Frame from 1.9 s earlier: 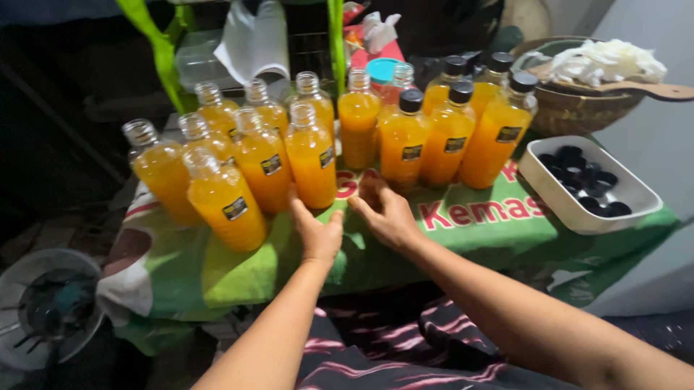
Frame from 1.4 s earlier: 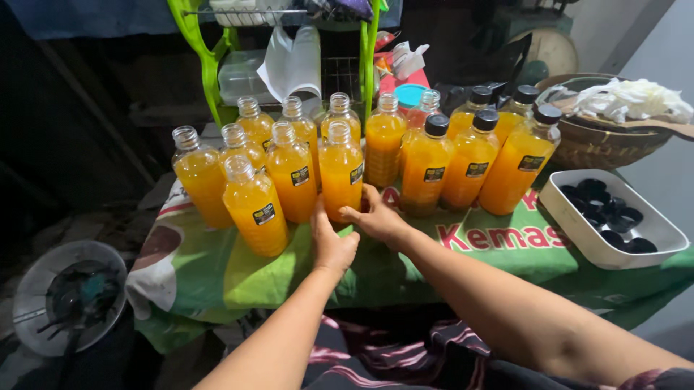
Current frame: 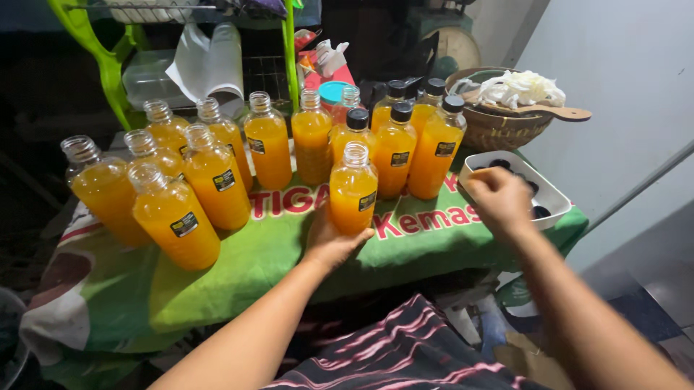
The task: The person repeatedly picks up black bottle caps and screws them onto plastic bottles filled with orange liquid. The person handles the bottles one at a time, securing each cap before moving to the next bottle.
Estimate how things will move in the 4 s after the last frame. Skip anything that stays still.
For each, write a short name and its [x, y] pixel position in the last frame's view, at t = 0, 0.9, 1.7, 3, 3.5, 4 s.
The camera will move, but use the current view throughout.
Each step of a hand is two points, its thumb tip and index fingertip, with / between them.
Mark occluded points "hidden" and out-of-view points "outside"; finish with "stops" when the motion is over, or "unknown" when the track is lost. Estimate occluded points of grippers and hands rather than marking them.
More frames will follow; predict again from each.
left hand: [374, 232]/[355, 200] [377, 231]/[354, 197] [376, 233]/[351, 196] [383, 201]/[352, 156] stops
right hand: [475, 187]/[475, 183] [531, 184]/[533, 177] [352, 136]/[350, 127] [354, 150]/[355, 139] [343, 150]/[359, 142] [348, 151]/[357, 143]

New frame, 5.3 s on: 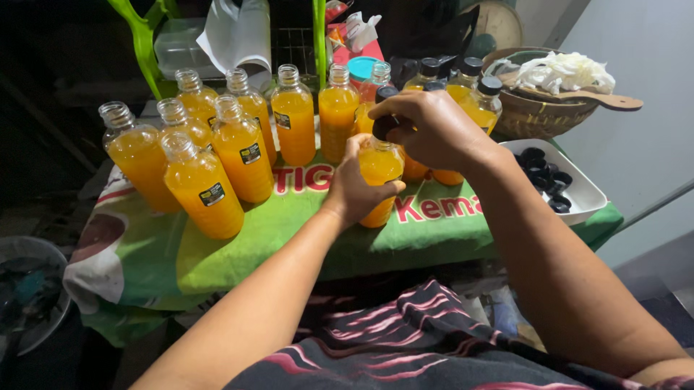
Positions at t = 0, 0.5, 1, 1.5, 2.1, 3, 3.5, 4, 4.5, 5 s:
plastic bottle of orange liquid: [380, 177] [378, 177] [379, 173] [381, 174] [378, 177] [373, 178] [374, 177] [378, 177] [411, 173] [476, 159]
black bottle cap: [386, 128] [384, 128] [384, 126] [389, 124] [387, 126] [383, 127] [385, 127] [385, 129] [425, 125] [500, 112]
left hand: [401, 184]/[370, 136] [403, 184]/[371, 135] [401, 183]/[373, 134] [399, 205]/[373, 159] [387, 220]/[363, 177] [384, 219]/[363, 176] [383, 220]/[361, 181] [373, 220]/[362, 174] [371, 229]/[357, 181] [371, 229]/[359, 183]
right hand: [387, 138]/[373, 112] [371, 139]/[375, 112] [371, 145]/[389, 103] [391, 132]/[385, 105] [376, 140]/[388, 110] [374, 134]/[379, 112] [356, 150]/[383, 126] [356, 209]/[389, 173] [387, 205]/[422, 178] [442, 186]/[485, 170]

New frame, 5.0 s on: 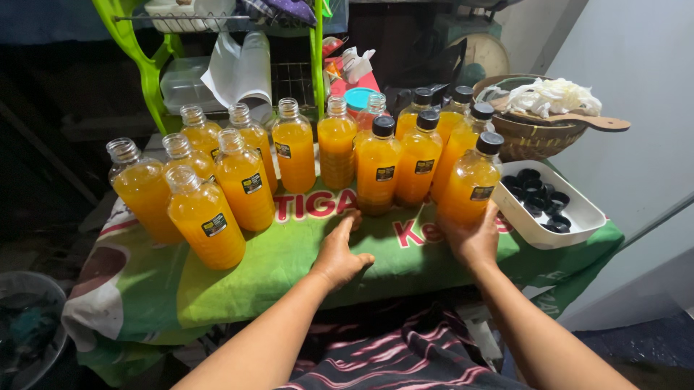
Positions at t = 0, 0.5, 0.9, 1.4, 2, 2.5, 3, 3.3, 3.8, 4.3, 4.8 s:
plastic bottle of orange liquid: [336, 145] [336, 145] [336, 145] [336, 145] [336, 145] [336, 145] [338, 142] [339, 138] [339, 147] [331, 182] [354, 198]
left hand: [371, 258]/[357, 212] [369, 255]/[358, 211] [364, 253]/[356, 212] [341, 235]/[335, 208] [349, 195]/[323, 179] [330, 195]/[316, 183] [347, 181]/[317, 157] [358, 171]/[327, 149] [354, 186]/[326, 165] [347, 222]/[319, 192] [366, 242]/[346, 198]
right hand: [438, 214]/[480, 197] [438, 230]/[480, 215] [416, 246]/[421, 244] [347, 244]/[342, 227] [348, 241]/[348, 227] [347, 240]/[347, 227] [346, 239]/[348, 227] [349, 238]/[350, 227] [347, 240]/[350, 227] [343, 253]/[350, 238] [367, 257]/[370, 249]

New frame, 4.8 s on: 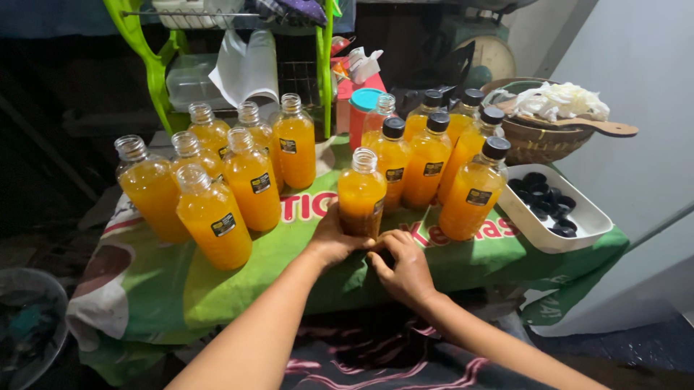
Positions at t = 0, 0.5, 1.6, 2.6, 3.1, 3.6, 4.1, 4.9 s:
plastic bottle of orange liquid: [361, 198] [376, 202] [388, 201] [385, 199] [384, 199] [380, 200] [384, 193] [387, 197]
black bottle cap: hidden hidden hidden [505, 157] [402, 143] [389, 151] [389, 150] [391, 156]
left hand: [372, 242]/[352, 199] [384, 250]/[360, 203] [393, 249]/[365, 208] [391, 247]/[363, 207] [389, 250]/[364, 207] [388, 249]/[365, 206] [403, 194]/[385, 166] [411, 197]/[381, 167]
right hand: [373, 257]/[377, 249] [382, 263]/[386, 251] [521, 226]/[528, 223] [511, 169]/[515, 143] [408, 130]/[405, 118] [374, 150]/[377, 138] [375, 159]/[375, 137] [376, 161]/[376, 144]

